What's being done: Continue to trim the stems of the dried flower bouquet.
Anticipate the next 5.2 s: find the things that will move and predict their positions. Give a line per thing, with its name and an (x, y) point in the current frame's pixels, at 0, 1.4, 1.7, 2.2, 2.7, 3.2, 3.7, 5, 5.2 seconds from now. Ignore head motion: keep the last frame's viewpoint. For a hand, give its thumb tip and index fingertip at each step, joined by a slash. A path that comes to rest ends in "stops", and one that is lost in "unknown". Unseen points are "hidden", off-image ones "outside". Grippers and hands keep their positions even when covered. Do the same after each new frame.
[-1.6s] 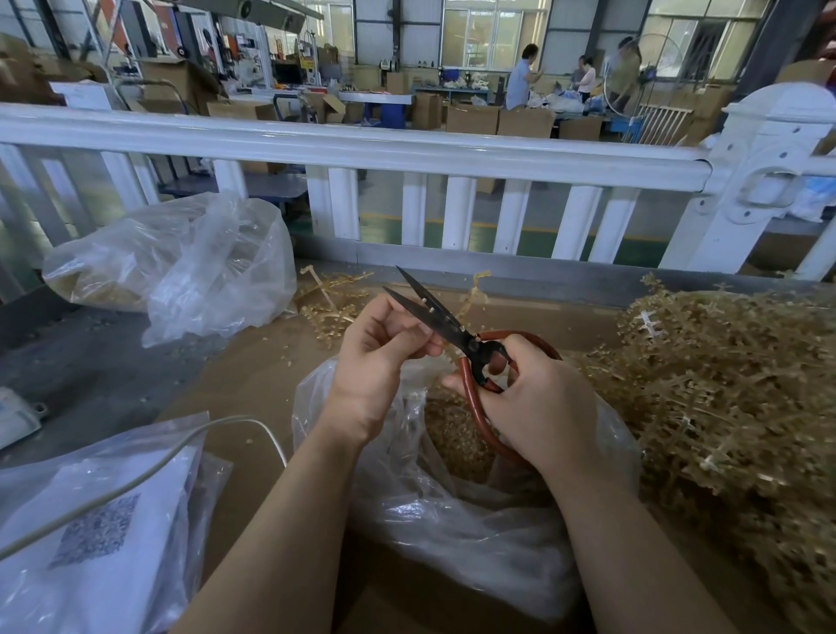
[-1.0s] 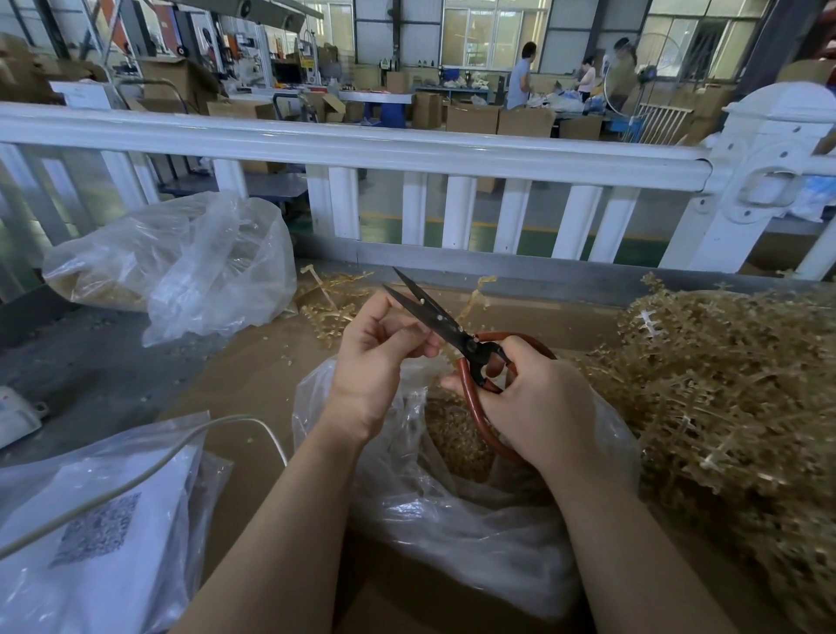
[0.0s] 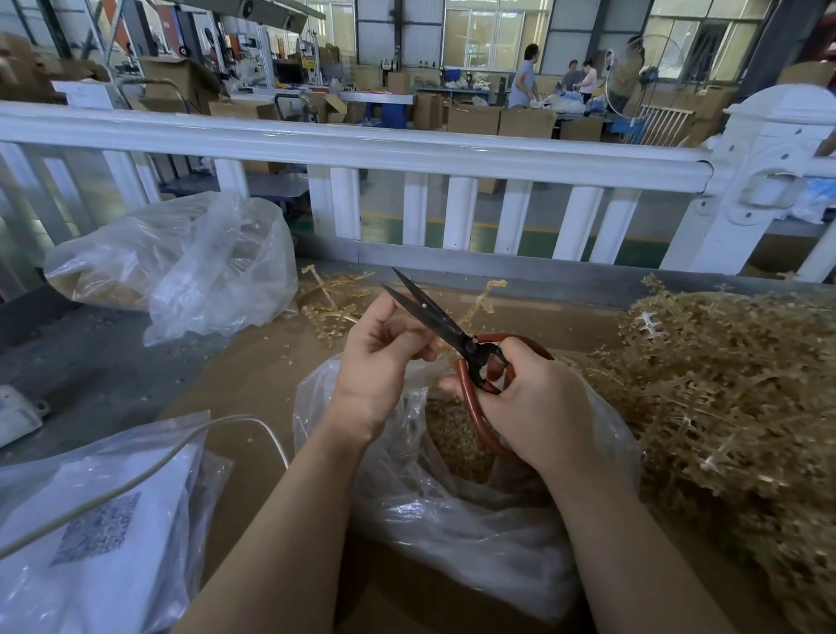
red-handled scissors: (470, 349) (538, 309) (542, 309) (548, 308) (547, 308) (529, 311) (525, 311) (478, 343) (478, 346)
golden branched sprig: (456, 333) (434, 315) (438, 315) (444, 323) (466, 339) (456, 336) (453, 334) (411, 321) (412, 324)
left hand: (422, 333)/(432, 312) (385, 320)/(390, 299) (383, 323)/(390, 316) (370, 310)/(372, 314) (473, 332)/(454, 316) (472, 344)/(477, 367) (451, 336)/(470, 349) (429, 314)/(429, 319) (427, 316)/(431, 319)
right hand: (444, 378)/(484, 371) (497, 332)/(507, 321) (501, 338)/(509, 338) (497, 342)/(515, 342) (497, 341)/(513, 345) (485, 346)/(495, 349) (477, 348)/(493, 345) (448, 383)/(481, 358) (448, 384)/(478, 353)

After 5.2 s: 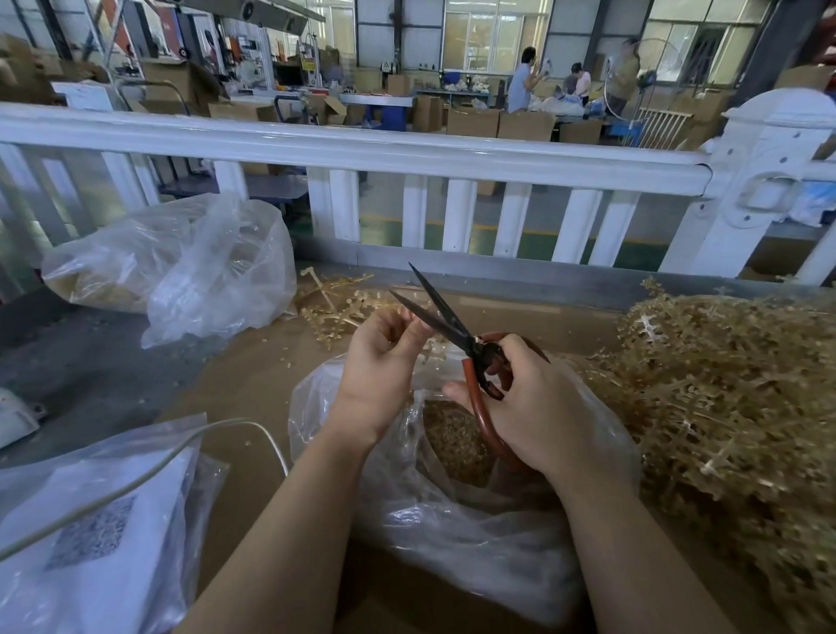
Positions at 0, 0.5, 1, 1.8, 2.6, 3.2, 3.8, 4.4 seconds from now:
golden branched sprig: (410, 327) (410, 326) (407, 328) (404, 330) (391, 321) (393, 324) (400, 328) (409, 336)
left hand: (425, 319)/(429, 322) (427, 324)/(436, 325) (425, 326)/(435, 328) (424, 329)/(429, 332) (408, 311)/(424, 314) (412, 322)/(424, 327) (416, 328)/(422, 336) (422, 341)/(441, 334)
right hand: (445, 387)/(475, 356) (446, 382)/(472, 359) (443, 388)/(476, 377) (445, 387)/(476, 377) (441, 388)/(480, 385) (444, 388)/(475, 369) (443, 386)/(478, 378) (443, 388)/(472, 367)

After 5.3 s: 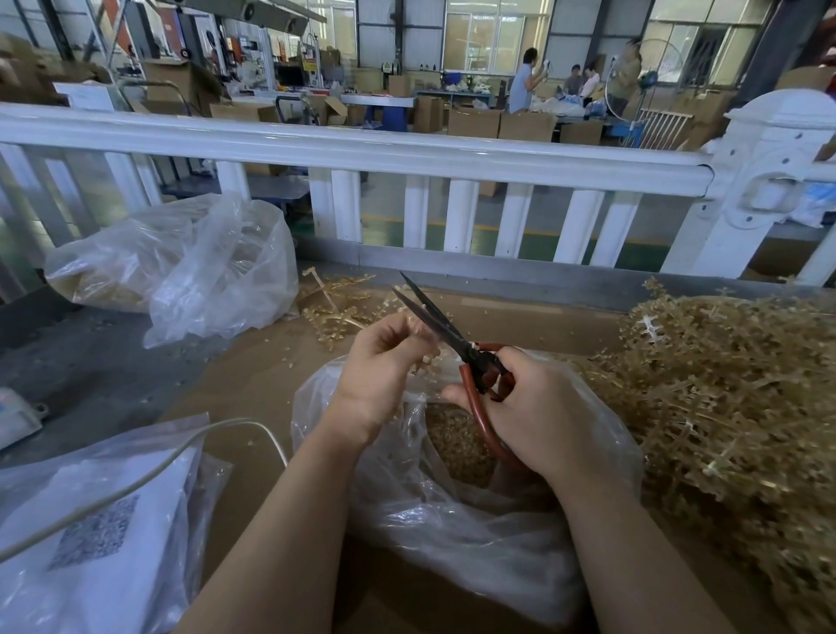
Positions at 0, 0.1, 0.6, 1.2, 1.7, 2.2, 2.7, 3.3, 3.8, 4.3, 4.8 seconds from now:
red-handled scissors: (472, 356) (472, 356) (492, 342) (487, 343) (476, 351) stops
golden branched sprig: (417, 336) (418, 336) (432, 346) (436, 348) (417, 352) (418, 355) (419, 353) (413, 357) (421, 361) stops
left hand: (434, 336)/(442, 344) (433, 334)/(441, 344) (456, 358)/(465, 358) (435, 332)/(442, 342) (423, 320)/(432, 323) (425, 327)/(437, 321) (424, 326)/(431, 319) (411, 323)/(421, 319) (426, 329)/(440, 327) (426, 333)/(443, 330) (416, 320)/(428, 326)
right hand: (445, 390)/(475, 378) (446, 389)/(477, 386) (468, 364)/(477, 377) (470, 366)/(476, 379) (449, 384)/(474, 360) (449, 387)/(473, 366) (451, 383)/(474, 373) (443, 384)/(475, 365) (463, 376)/(479, 361) (461, 376)/(486, 371) (459, 375)/(479, 369)

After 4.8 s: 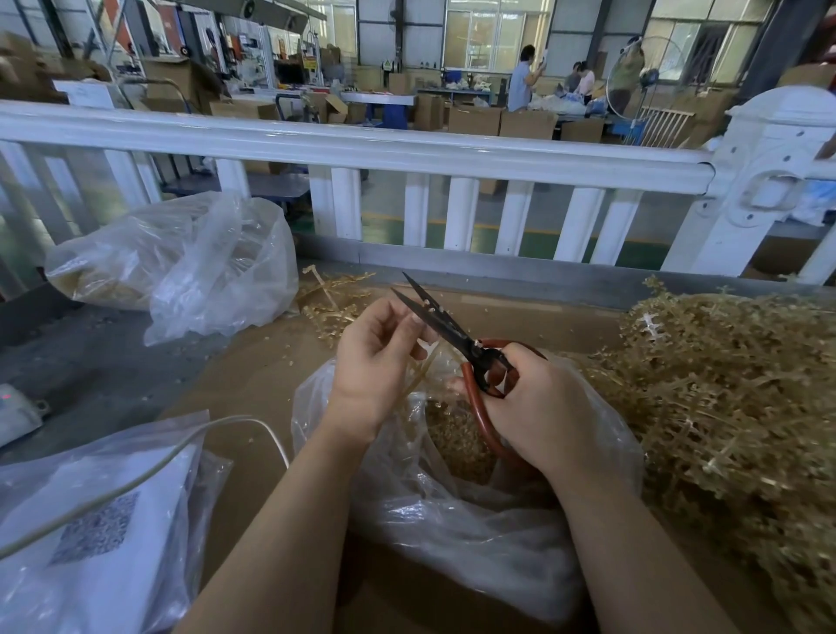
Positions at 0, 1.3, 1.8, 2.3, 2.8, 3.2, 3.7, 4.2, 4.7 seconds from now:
red-handled scissors: (474, 352) (474, 350) (475, 351) (481, 345) (483, 338) (542, 312) (543, 311) (534, 307) (526, 310)
golden branched sprig: (423, 356) (426, 352) (428, 353) (433, 350) (451, 355) (473, 347) (462, 330) (461, 326) (445, 322)
left hand: (416, 318)/(428, 325) (420, 316)/(428, 325) (425, 321)/(438, 323) (417, 315)/(427, 320) (448, 329)/(447, 315) (459, 324)/(426, 366) (465, 348)/(441, 326) (470, 346)/(455, 333) (464, 343)/(462, 347)
right hand: (459, 373)/(479, 367) (450, 377)/(483, 371) (447, 380)/(478, 368) (454, 371)/(474, 373) (457, 369)/(465, 367) (503, 334)/(504, 336) (499, 335)/(503, 334) (486, 349)/(494, 335) (480, 344)/(489, 340)

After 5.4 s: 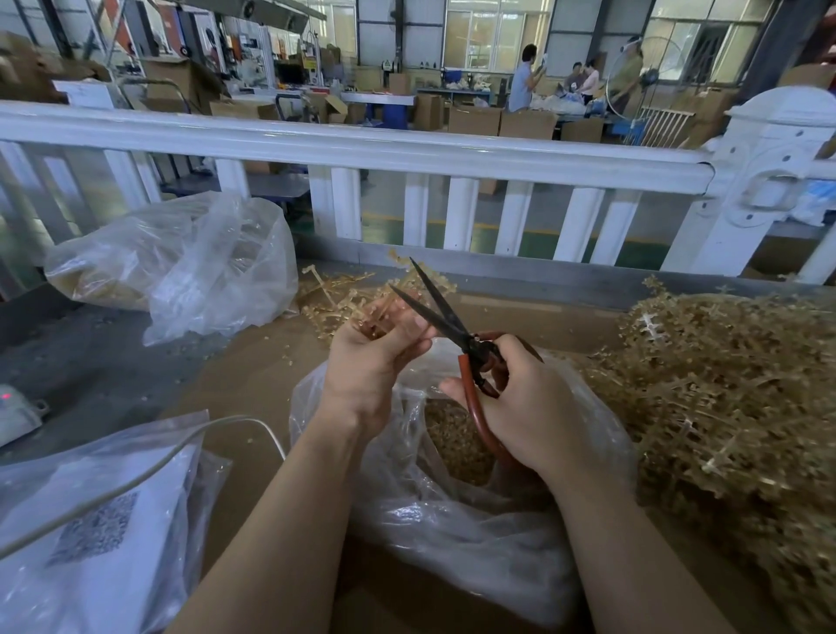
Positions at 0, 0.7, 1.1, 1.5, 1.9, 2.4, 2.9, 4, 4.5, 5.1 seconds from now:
golden branched sprig: (396, 301) (389, 292) (385, 289) (395, 292) (399, 293) (406, 297) (416, 304) (425, 315) (409, 311) (402, 317)
left hand: (425, 323)/(422, 316) (423, 320)/(421, 314) (421, 320)/(420, 312) (432, 325)/(431, 319) (433, 325)/(431, 320) (435, 336)/(430, 332) (445, 346)/(438, 335) (447, 338)/(445, 342) (420, 328)/(430, 332) (425, 330)/(431, 334)
right hand: (441, 381)/(471, 358) (437, 384)/(473, 368) (441, 386)/(477, 381) (442, 383)/(475, 365) (444, 380)/(477, 374) (448, 379)/(481, 367) (444, 374)/(473, 370) (462, 361)/(469, 369) (444, 379)/(480, 354) (442, 380)/(488, 359)

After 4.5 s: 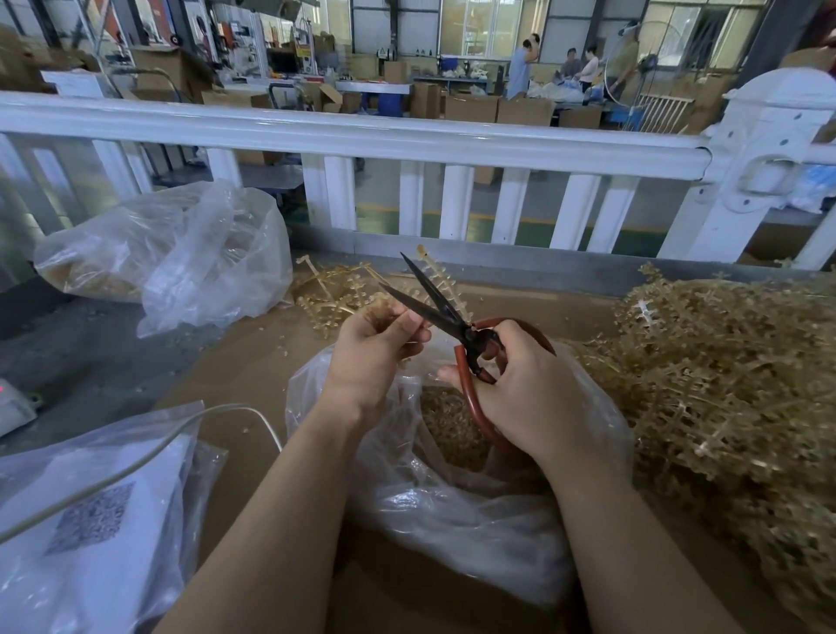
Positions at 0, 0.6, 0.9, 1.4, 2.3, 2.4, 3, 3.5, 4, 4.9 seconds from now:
left hand: (415, 317)/(425, 320) (420, 318)/(425, 322) (420, 316)/(421, 324) (419, 312)/(422, 318) (423, 321)/(406, 315) (418, 322)/(410, 316) (423, 322)/(415, 311) (425, 315)/(417, 309) (415, 313)/(410, 317) (420, 315)/(417, 315)
right hand: (439, 367)/(475, 343) (438, 368)/(484, 347) (438, 366)/(480, 351) (447, 361)/(491, 366) (442, 361)/(486, 356) (442, 361)/(484, 356) (449, 358)/(486, 359) (443, 364)/(484, 361) (447, 354)/(483, 353) (446, 360)/(486, 365)

